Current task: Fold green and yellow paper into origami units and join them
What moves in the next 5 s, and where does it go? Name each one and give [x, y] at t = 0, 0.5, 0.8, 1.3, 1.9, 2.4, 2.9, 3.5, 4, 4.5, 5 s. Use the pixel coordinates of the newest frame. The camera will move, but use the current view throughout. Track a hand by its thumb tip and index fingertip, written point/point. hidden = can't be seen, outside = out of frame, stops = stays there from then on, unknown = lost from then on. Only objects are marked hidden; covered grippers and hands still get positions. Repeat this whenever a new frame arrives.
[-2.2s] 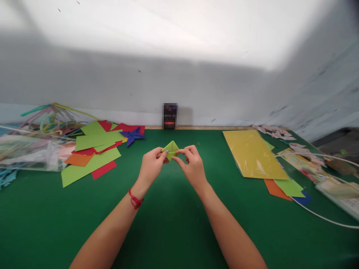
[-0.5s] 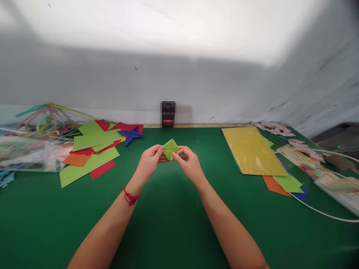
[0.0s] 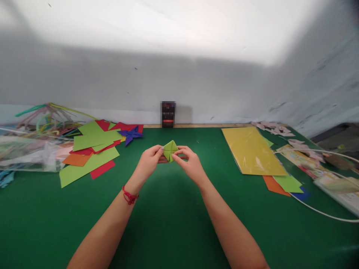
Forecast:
folded green origami square: [171, 150] [172, 152] [172, 151] [177, 151] [177, 151] [179, 148] [178, 151] [179, 159] [179, 162] [179, 166] [177, 170]
left hand: [168, 148]/[169, 152] [169, 150]/[170, 154] [169, 150]/[170, 153] [176, 153]/[176, 149] [177, 155]/[176, 153] [173, 150]/[174, 149] [173, 152]/[173, 149] [175, 159]/[175, 157] [175, 157]/[178, 158] [176, 164]/[177, 165] [174, 167]/[170, 169]
right hand: [174, 155]/[173, 157] [174, 155]/[174, 158] [174, 154]/[175, 157] [177, 151]/[182, 140] [181, 148]/[181, 155] [181, 148]/[181, 151] [178, 150]/[180, 145] [178, 157]/[180, 161] [180, 157]/[181, 164] [178, 161]/[181, 167] [176, 165]/[181, 171]

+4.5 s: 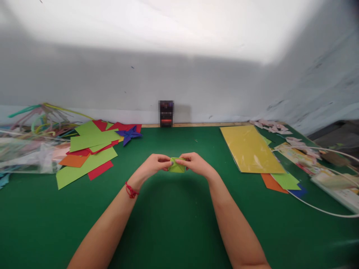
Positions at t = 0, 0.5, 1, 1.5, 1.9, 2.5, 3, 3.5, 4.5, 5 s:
folded green origami square: [177, 165] [175, 169] [175, 168] [177, 163] [174, 156] [175, 159] [176, 160] [175, 160] [171, 158] [172, 161]
left hand: [174, 164]/[176, 164] [173, 167]/[168, 169] [173, 165]/[172, 168] [174, 162]/[174, 162] [170, 153]/[172, 147] [172, 152]/[171, 149] [174, 156]/[173, 156] [174, 158]/[173, 156] [169, 149]/[171, 154] [170, 155]/[172, 156]
right hand: [177, 161]/[180, 167] [174, 165]/[179, 171] [175, 163]/[177, 169] [176, 159]/[177, 164] [176, 150]/[177, 157] [176, 151]/[174, 157] [176, 153]/[177, 158] [175, 153]/[177, 159] [175, 154]/[175, 162] [175, 156]/[174, 163]

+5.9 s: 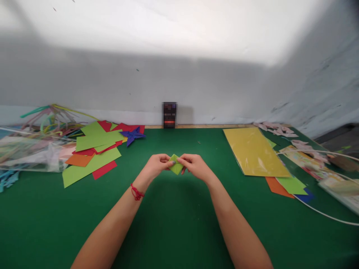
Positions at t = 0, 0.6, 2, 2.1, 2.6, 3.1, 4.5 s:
folded green origami square: [176, 164] [176, 165] [176, 164] [175, 165] [175, 170] [175, 157] [177, 162]
left hand: [176, 163]/[173, 163] [175, 161]/[174, 165] [173, 161]/[173, 162] [173, 161]/[171, 163] [175, 166]/[174, 164] [171, 155]/[169, 160] [182, 174]/[182, 159]
right hand: [178, 160]/[178, 166] [178, 160]/[178, 166] [178, 161]/[180, 165] [177, 162]/[180, 166] [177, 166]/[179, 169] [174, 160]/[177, 159] [280, 169]/[290, 169]

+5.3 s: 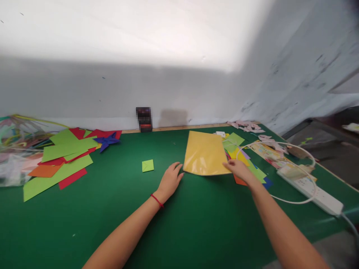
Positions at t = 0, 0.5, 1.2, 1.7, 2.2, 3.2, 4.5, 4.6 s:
yellow paper sheet: [206, 153] [199, 153] [199, 154] [198, 155] [197, 153] stops
clear plastic pack of colored paper: [206, 153] [199, 153] [199, 154] [198, 155] [197, 153] [195, 154] [197, 152] [197, 151]
left hand: [182, 173]/[184, 165] [187, 172]/[187, 174] [198, 174]/[200, 175] [201, 179]/[197, 174] unknown
right hand: [225, 163]/[228, 169] [189, 161]/[190, 152] [193, 163]/[190, 152] [190, 163]/[190, 151] [189, 164]/[190, 151] [199, 170]/[198, 158] [218, 159]/[213, 156] [218, 167]/[213, 164]

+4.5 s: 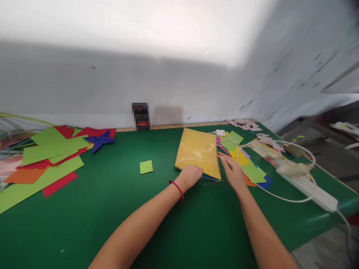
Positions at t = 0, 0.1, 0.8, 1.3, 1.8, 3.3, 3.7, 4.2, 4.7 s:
yellow paper sheet: [199, 152] [199, 151] [198, 169] [177, 173] [148, 195] [158, 191] [150, 187] [137, 191] [154, 211]
left hand: [197, 172]/[198, 174] [198, 171]/[198, 173] [206, 189]/[209, 188] [134, 173]/[133, 169] [109, 192]/[111, 179] [131, 210]/[141, 204] [129, 210]/[140, 196] [112, 208]/[118, 205] [103, 213]/[109, 213]
right hand: [221, 160]/[215, 156] [223, 168]/[216, 165] unknown

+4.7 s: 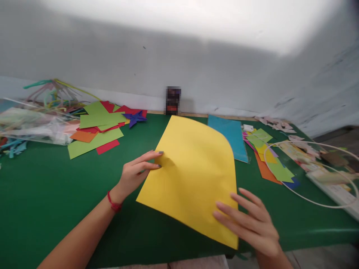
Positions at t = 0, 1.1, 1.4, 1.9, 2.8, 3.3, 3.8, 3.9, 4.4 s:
yellow paper sheet: [194, 176] [195, 172] [196, 171] [194, 166] [193, 164] stops
left hand: [153, 168]/[158, 169] [166, 187]/[169, 181] [167, 176]/[166, 178] [185, 187]/[187, 169] stops
right hand: [222, 217]/[214, 217] [197, 180]/[198, 185] [196, 167]/[199, 172] [191, 158]/[194, 161] [189, 153]/[193, 155] stops

